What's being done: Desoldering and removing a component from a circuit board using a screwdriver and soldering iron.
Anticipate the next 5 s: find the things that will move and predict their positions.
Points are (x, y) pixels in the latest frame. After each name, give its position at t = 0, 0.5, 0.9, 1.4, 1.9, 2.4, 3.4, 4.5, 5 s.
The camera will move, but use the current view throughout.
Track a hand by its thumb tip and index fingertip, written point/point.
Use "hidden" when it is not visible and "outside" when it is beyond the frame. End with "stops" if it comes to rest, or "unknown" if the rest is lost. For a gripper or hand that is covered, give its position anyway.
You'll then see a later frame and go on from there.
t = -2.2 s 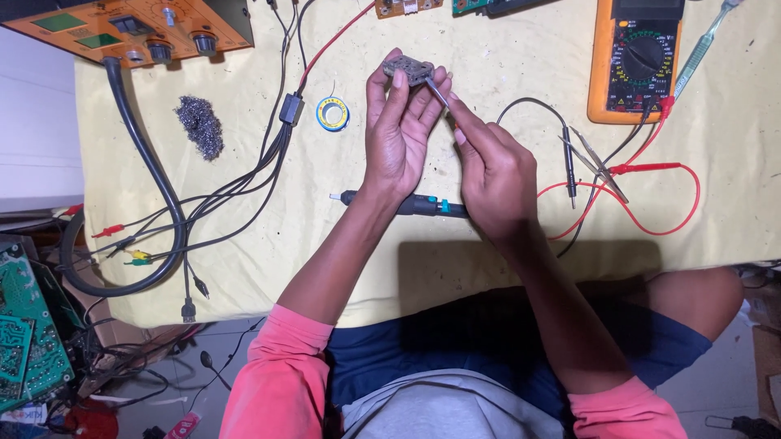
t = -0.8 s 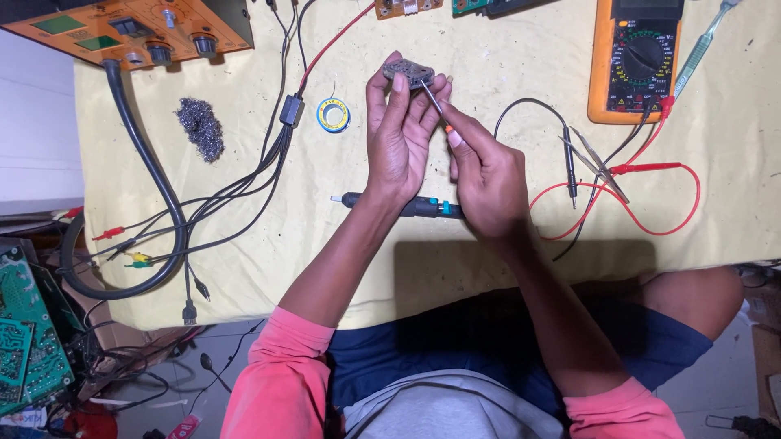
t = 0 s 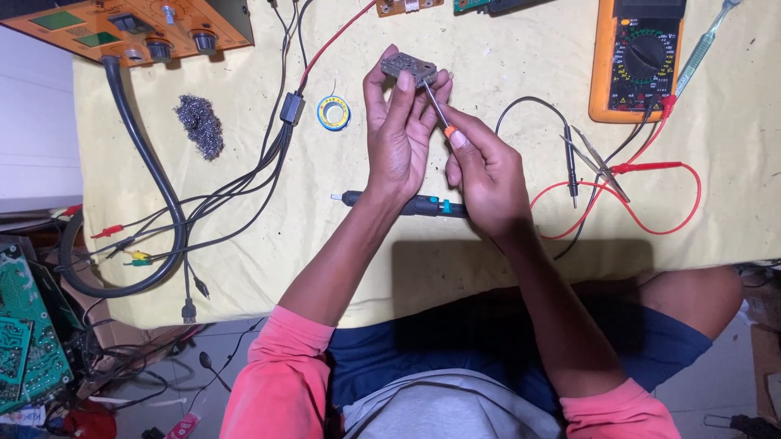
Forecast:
small green circuit module in metal frame: (409, 68) (411, 69) (414, 71) (410, 71) (398, 64) (424, 69) (435, 82) (439, 85) (442, 86)
small metal shield cover: hidden (411, 77) (409, 78) (405, 78) (441, 64) hidden hidden (513, 77) (512, 79)
small orange screwdriver: (449, 129) (458, 127) (463, 116) (457, 113) (515, 101) (501, 87) (502, 118) stops
left hand: (407, 77)/(394, 52) (414, 79)/(389, 50) (420, 81)/(398, 68) (417, 80)/(394, 66) (403, 71)/(380, 39) (418, 84)/(408, 17) (426, 98)/(422, 29) (432, 94)/(437, 45) (431, 95)/(441, 46)
right hand: (457, 134)/(439, 102) (464, 138)/(456, 104) (474, 136)/(461, 99) (465, 127)/(455, 94) (515, 115)/(507, 87) (508, 101)/(498, 73) (484, 98)/(459, 74) (535, 84)/(528, 71) (532, 90)/(528, 74)

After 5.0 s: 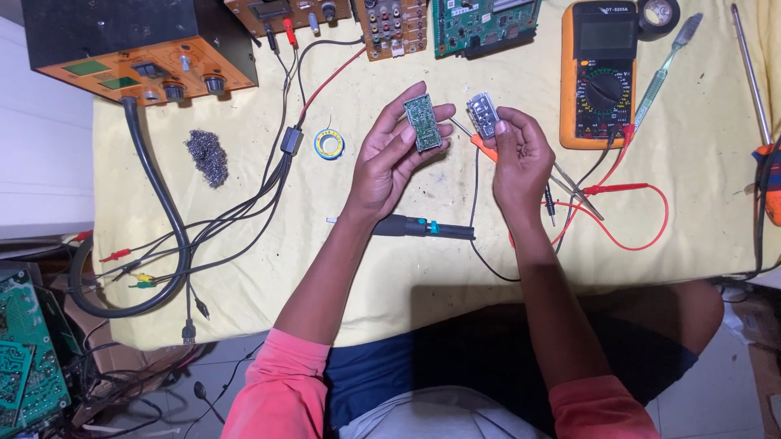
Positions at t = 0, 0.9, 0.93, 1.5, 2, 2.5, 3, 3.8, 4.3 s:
small green circuit module in metal frame: (422, 123) (422, 124) (422, 124) (425, 126) (427, 131) (430, 134) (431, 136) (432, 148) (432, 150)
left hand: (412, 131)/(420, 89) (409, 128)/(421, 87) (409, 128)/(421, 87) (411, 128)/(426, 89) (412, 130)/(431, 92) (414, 133)/(435, 97) (414, 134)/(432, 92) (415, 137)/(446, 111) (415, 137)/(449, 112)

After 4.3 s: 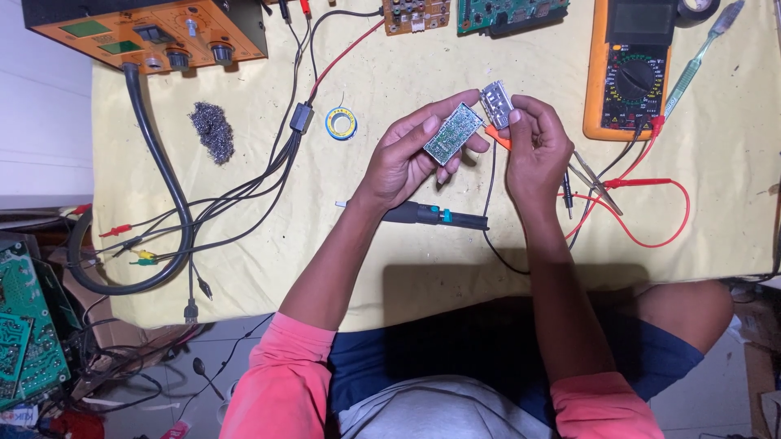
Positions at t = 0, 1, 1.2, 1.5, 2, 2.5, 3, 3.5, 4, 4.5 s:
small green circuit module in metal frame: (453, 134) (427, 97) (428, 94) (427, 91) (431, 96) (432, 90) (413, 93) (406, 88) stops
small metal shield cover: (497, 105) (523, 97) stops
large green circuit board: (512, 15) (512, 15) (512, 15) (512, 15) outside (546, 36) (528, 139) (498, 148) (472, 164) (460, 155)
left hand: (437, 119)/(472, 94) (425, 98)/(428, 85) (425, 94)/(428, 83) (423, 92)/(427, 81) (442, 106)/(438, 80) (432, 102)/(447, 93) (416, 112)/(416, 84) (399, 111)/(412, 116) (435, 145)/(434, 140) (429, 134)/(432, 129)
right hand: (518, 112)/(513, 98) (529, 104)/(528, 86) (529, 108)/(530, 86) (528, 99)/(534, 74) outside (590, 21)/(588, 23) (551, 164)/(540, 170) (523, 184)/(511, 187) (494, 197)/(493, 199) (469, 237)/(468, 222)

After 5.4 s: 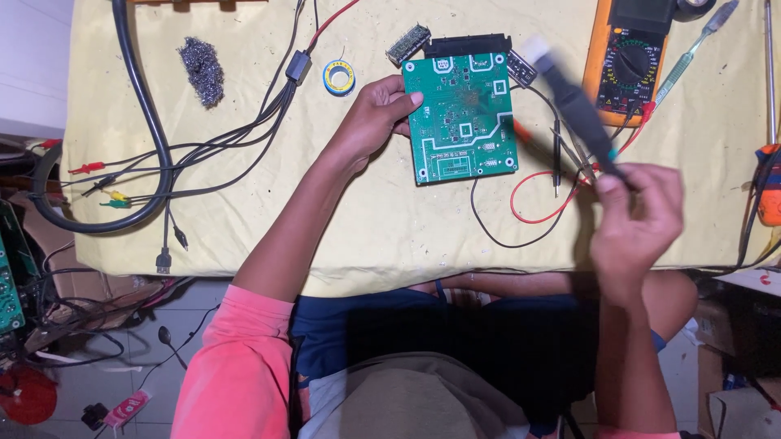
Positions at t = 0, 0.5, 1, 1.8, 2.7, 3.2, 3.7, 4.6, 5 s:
large green circuit board: (459, 115) (466, 87) (429, 78) (437, 121) (423, 136) (444, 137) (440, 131) (442, 123) (440, 122)
black and teal desoldering pump: (578, 112) (711, 78) (692, 82) (688, 83) stops
left hand: (423, 93)/(434, 89) (411, 77)/(427, 59) (437, 72)/(463, 43) (399, 79)/(414, 66) (401, 85)/(419, 68) (416, 92)/(432, 73) (409, 89)/(423, 68) (393, 69)/(425, 60) (395, 66)/(428, 61)
right hand: (609, 174)/(614, 171) (687, 148)/(691, 156) (667, 146)/(672, 150) (663, 145)/(673, 142) outside unknown

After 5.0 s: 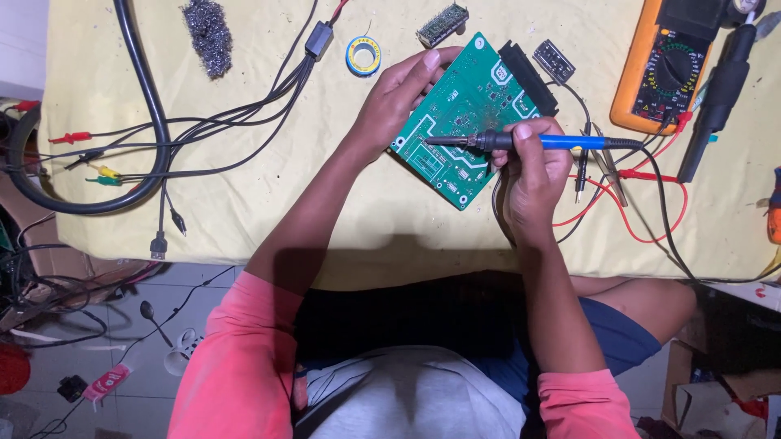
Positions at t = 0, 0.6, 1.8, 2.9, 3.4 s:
large green circuit board: (470, 119) (494, 107) (493, 103) stops
blue soldering iron: (537, 141) (564, 136) (554, 145) (549, 154) (550, 158)
left hand: (434, 56)/(465, 52) (482, 48)/(503, 34) (474, 46)/(496, 31) stops
right hand: (522, 126)/(517, 136) (550, 121)/(539, 124) (532, 136)/(528, 129) (517, 146)/(517, 137) (518, 150)/(516, 140)

